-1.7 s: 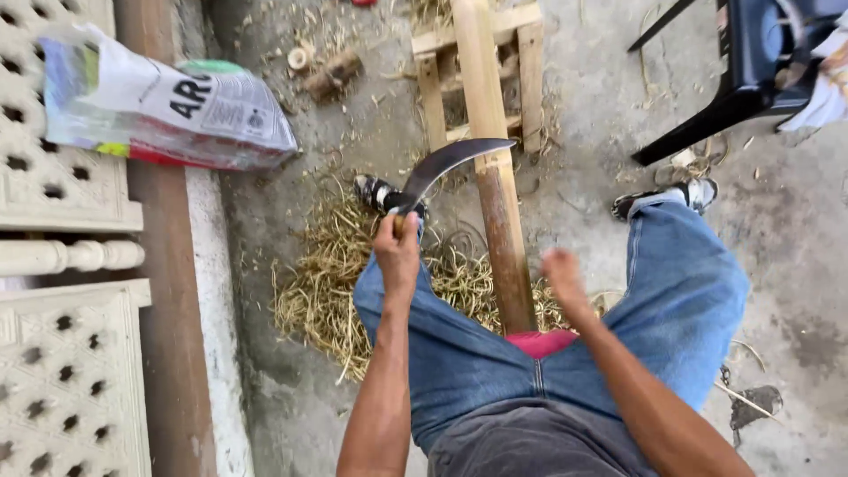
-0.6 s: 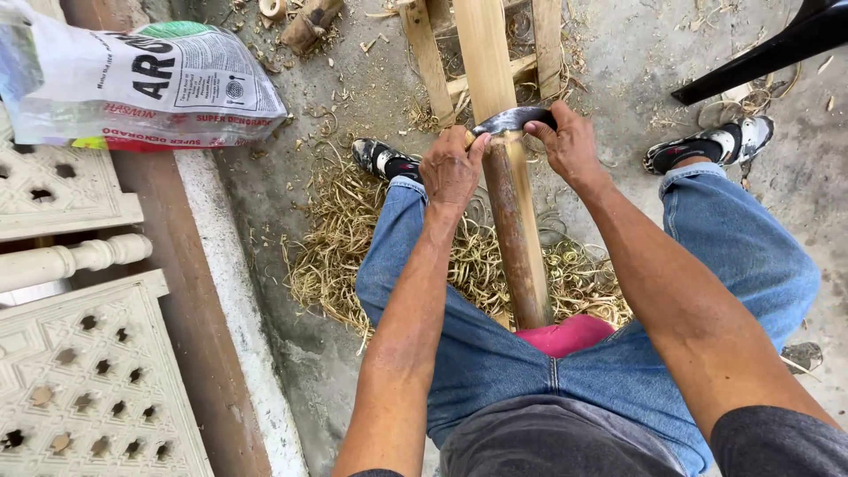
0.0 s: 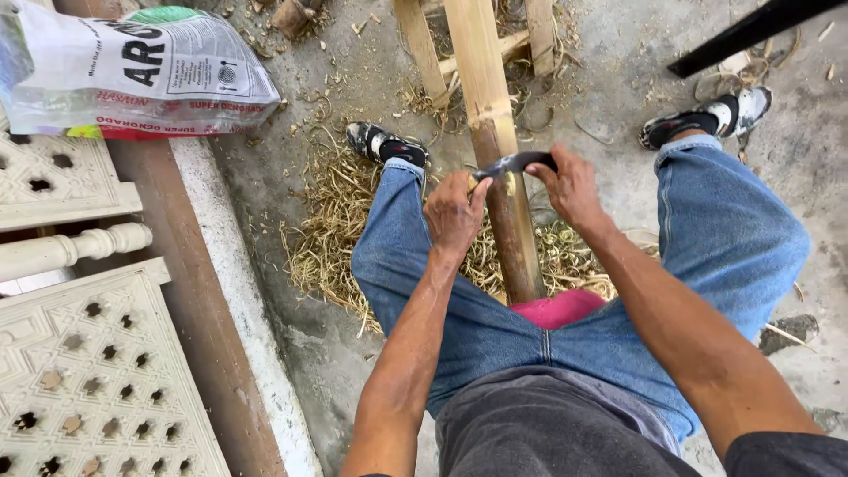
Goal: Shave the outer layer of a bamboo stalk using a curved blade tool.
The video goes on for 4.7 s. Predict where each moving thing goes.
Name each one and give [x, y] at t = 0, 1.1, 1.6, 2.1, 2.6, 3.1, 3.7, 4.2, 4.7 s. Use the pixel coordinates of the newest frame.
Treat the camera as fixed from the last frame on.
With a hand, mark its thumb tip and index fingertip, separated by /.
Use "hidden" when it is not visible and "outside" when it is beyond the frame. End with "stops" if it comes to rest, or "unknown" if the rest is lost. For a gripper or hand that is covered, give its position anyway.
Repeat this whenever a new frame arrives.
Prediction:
curved blade with wooden handle: [505, 164] [504, 143] [529, 281] [475, 87] [483, 124] [483, 132] [501, 251] [483, 157] [478, 100]
left hand: [489, 180]/[469, 186] [488, 159]/[467, 168] [515, 290]/[496, 291] [460, 101]/[443, 113] [471, 135]/[451, 144] [469, 146]/[449, 152] [485, 261]/[466, 265] [466, 168]/[453, 177] [465, 106]/[449, 108]
right hand: [532, 168]/[549, 170] [525, 143]/[537, 140] [558, 283]/[573, 284] [502, 94]/[513, 93] [508, 127]/[530, 123] [509, 135]/[530, 129] [527, 254]/[547, 258] [505, 156]/[510, 151] [499, 102]/[525, 104]

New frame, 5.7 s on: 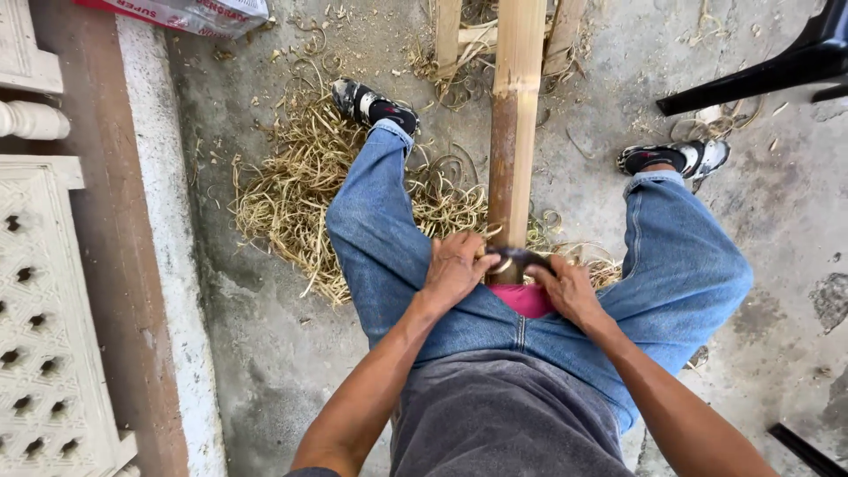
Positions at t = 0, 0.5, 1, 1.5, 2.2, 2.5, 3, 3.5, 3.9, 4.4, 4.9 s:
curved blade with wooden handle: [511, 256] [535, 49] [528, 88] [524, 143] [513, 197] [524, 58] [522, 101] [514, 199] [507, 217] [530, 55] [523, 139]
left hand: [499, 260]/[484, 246] [517, 57]/[497, 64] [511, 93]/[490, 94] [508, 149]/[489, 147] [498, 205]/[481, 203] [508, 67]/[492, 68] [506, 115]/[490, 112] [498, 206]/[483, 199] [490, 219]/[473, 220] [513, 62]/[495, 59] [504, 145]/[490, 136]
right hand: [535, 264]/[552, 270] [559, 54]/[571, 59] [543, 96]/[575, 105] [542, 150]/[571, 160] [536, 205]/[543, 206] [546, 65]/[565, 77] [542, 111]/[571, 113] [534, 207]/[559, 220] [528, 228]/[543, 237] [549, 64]/[573, 68] [539, 148]/[566, 151]

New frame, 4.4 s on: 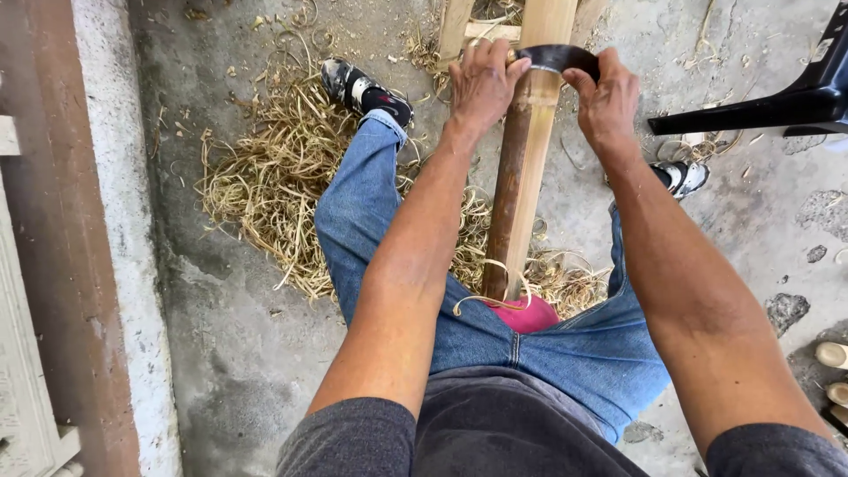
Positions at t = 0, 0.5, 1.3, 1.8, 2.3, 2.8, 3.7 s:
curved blade with wooden handle: [546, 57] [535, 145] [524, 153] [542, 54] [530, 130] [511, 251] [543, 76]
left hand: [528, 62]/[508, 57] [514, 150]/[499, 138] [505, 153]/[489, 153] [521, 60]/[504, 59] [510, 135]/[493, 129] [492, 256]/[481, 243] [526, 83]/[505, 77]
right hand: [567, 68]/[590, 74] [551, 156]/[578, 160] [550, 158]/[557, 165] [566, 73]/[589, 76] [549, 143]/[576, 145] [529, 264]/[549, 277] [561, 90]/[579, 85]

